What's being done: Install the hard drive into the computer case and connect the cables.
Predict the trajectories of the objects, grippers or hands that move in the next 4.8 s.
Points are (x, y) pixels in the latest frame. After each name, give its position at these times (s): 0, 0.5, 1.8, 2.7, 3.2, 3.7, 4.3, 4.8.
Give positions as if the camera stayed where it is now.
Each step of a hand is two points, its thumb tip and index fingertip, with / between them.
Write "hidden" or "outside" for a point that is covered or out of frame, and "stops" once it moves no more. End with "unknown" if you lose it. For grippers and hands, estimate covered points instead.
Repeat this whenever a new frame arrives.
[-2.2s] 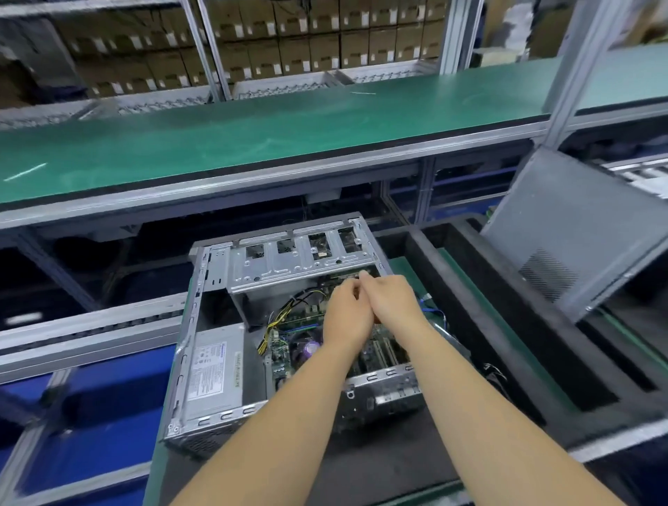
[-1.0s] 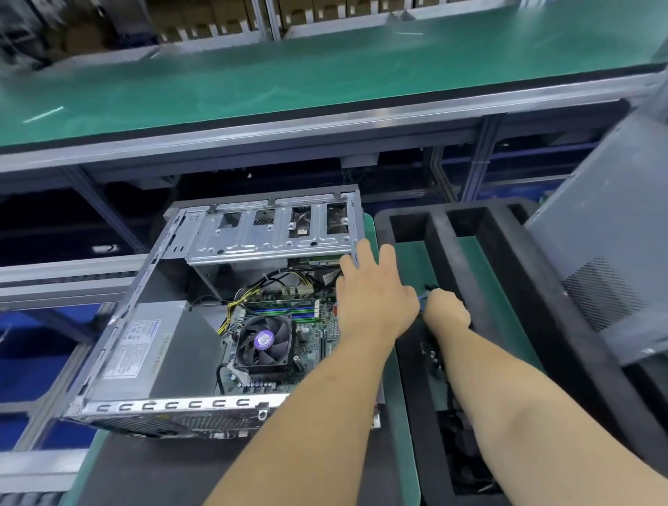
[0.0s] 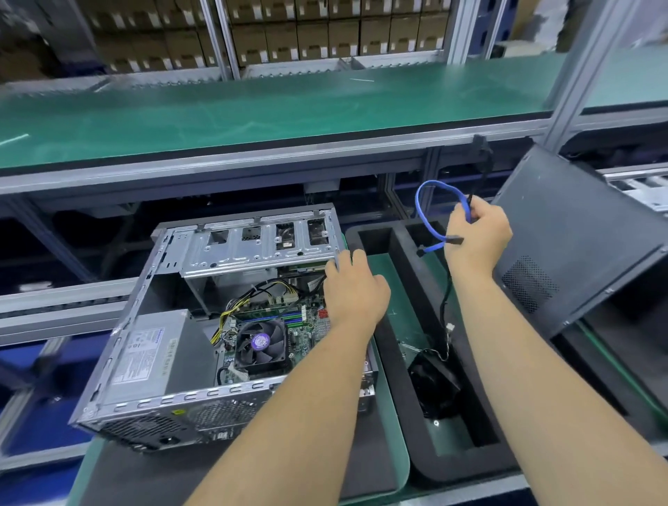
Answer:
blue SATA data cable: (438, 212) (426, 199) (468, 72) hidden hidden (289, 354) stops
black SATA power cable: (461, 224) (453, 210) (464, 113) (226, 304) (216, 276) (272, 272) (270, 283) (286, 294)
left hand: (368, 277)/(360, 259) (380, 282)/(375, 265) (395, 249)/(404, 248) (192, 256)/(192, 291) (137, 164)/(159, 192) (242, 212)/(250, 242) (268, 278)/(273, 285) (285, 300)/(289, 313)
right hand: (465, 213)/(461, 229) (444, 186)/(450, 217) (480, 64)/(449, 87) (293, 340)/(317, 356) (268, 326)/(248, 330) (287, 259)/(288, 254) (279, 294)/(261, 282) (305, 277)/(302, 288)

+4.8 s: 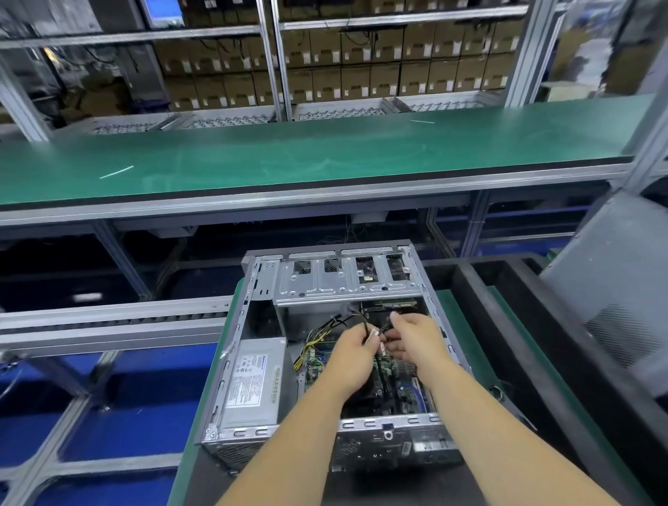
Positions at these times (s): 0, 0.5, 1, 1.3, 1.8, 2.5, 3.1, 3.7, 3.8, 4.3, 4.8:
black SATA power cable: (374, 329) (365, 327) (373, 316) (371, 321) (361, 328) (381, 321) (378, 326) (382, 327) (384, 325) stops
left hand: (375, 335)/(380, 348) (378, 334)/(377, 353) (339, 313)/(354, 322) (362, 326)/(375, 328) (364, 326)/(365, 342) (378, 332)/(384, 313) (358, 323)/(363, 340) (366, 328)/(365, 336) (367, 328)/(366, 335) (372, 334)/(367, 344) (372, 334)/(367, 343)
right hand: (391, 312)/(387, 324) (384, 312)/(383, 310) (389, 308)/(375, 310) (379, 319)/(375, 326) (367, 331)/(354, 324) (381, 316)/(375, 324) (383, 326)/(381, 325) (391, 324)/(386, 323) (398, 318)/(387, 323) (402, 329)/(398, 328) (406, 314)/(395, 330)

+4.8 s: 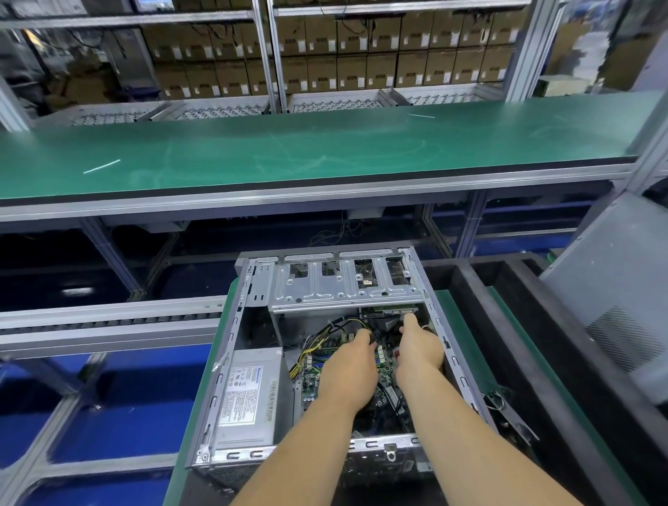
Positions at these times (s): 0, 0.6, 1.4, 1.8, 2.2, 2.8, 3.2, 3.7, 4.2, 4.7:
black SATA power cable: (388, 336) (390, 336) (388, 335) (388, 335) (387, 335) (387, 335) (387, 336) (367, 332) (350, 331) (361, 332)
left hand: (372, 343)/(367, 352) (373, 343)/(369, 350) (373, 346)/(369, 354) (374, 346)/(370, 354) (373, 346)/(369, 353) (374, 346)/(372, 352) (374, 345)/(372, 351) (354, 323)/(360, 337) (347, 325)/(355, 325) (356, 328)/(369, 336)
right hand: (406, 321)/(395, 337) (410, 319)/(399, 325) (409, 315)/(401, 322) (409, 319)/(399, 324) (410, 320)/(402, 323) (408, 318)/(399, 322) (408, 319)/(399, 322) (379, 315)/(361, 322) (357, 334)/(366, 356) (364, 326)/(359, 345)

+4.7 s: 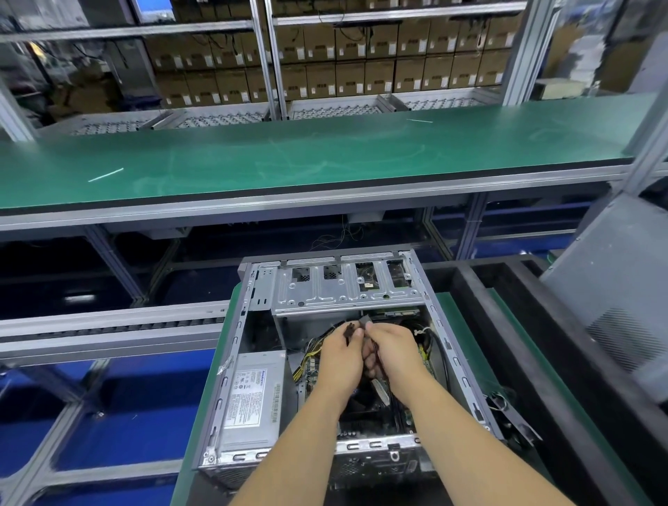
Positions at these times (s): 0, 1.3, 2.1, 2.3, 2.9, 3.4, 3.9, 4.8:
black SATA power cable: (363, 334) (386, 337) (384, 336) (381, 336) (381, 336) (375, 337) (346, 307) (352, 341)
left hand: (358, 330)/(371, 338) (371, 355)/(374, 339) (371, 356)/(374, 336) (371, 355)/(374, 336) (364, 341)/(362, 335) (368, 341)/(367, 364) (305, 263)/(321, 261) (346, 335)/(358, 346)
right hand: (365, 328)/(362, 347) (412, 324)/(396, 338) (414, 316)/(402, 330) (412, 314)/(406, 324) (397, 325)/(394, 351) (385, 324)/(388, 351) (405, 314)/(391, 315) (357, 340)/(348, 330)

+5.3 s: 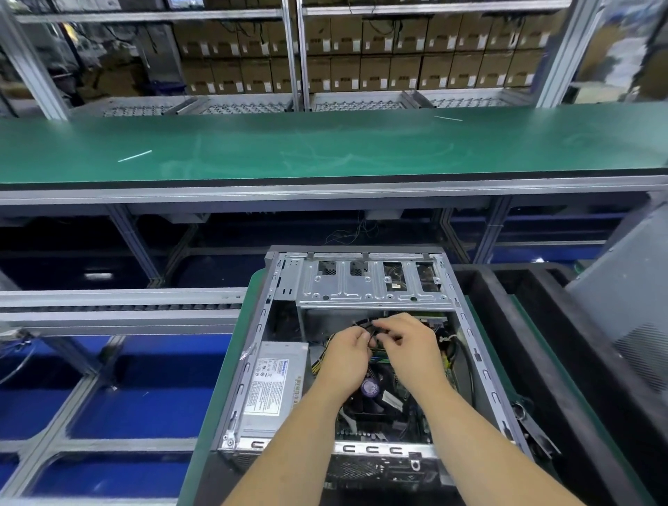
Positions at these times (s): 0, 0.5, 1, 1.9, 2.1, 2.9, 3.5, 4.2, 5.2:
black SATA power cable: (375, 337) (378, 349) (373, 350) (388, 343) (392, 346) (389, 349) (396, 351) (387, 348) hidden
left hand: (362, 334)/(371, 352) (347, 353)/(353, 360) (351, 360)/(352, 359) (386, 342)/(387, 357) (394, 358)/(393, 356) (378, 357)/(382, 358) (397, 370)/(402, 373) (397, 359)/(395, 374) (400, 349)/(388, 323)
right hand: (384, 338)/(371, 324) (390, 347)/(386, 343) (379, 353)/(376, 353) (396, 341)/(388, 348) (399, 333)/(388, 335) (387, 348)/(384, 355) (389, 345)/(380, 335) (380, 348)/(373, 336) unknown

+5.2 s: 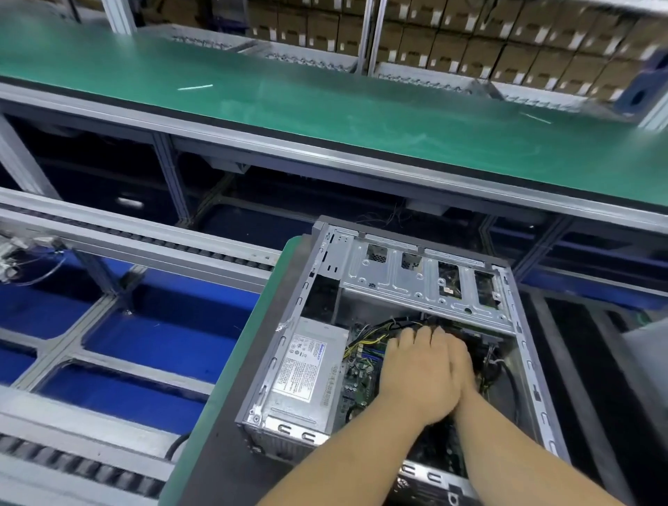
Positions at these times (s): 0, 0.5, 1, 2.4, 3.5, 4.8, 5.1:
black SATA power cable: hidden hidden (422, 346) (417, 343) (420, 347) (440, 345) (423, 353)

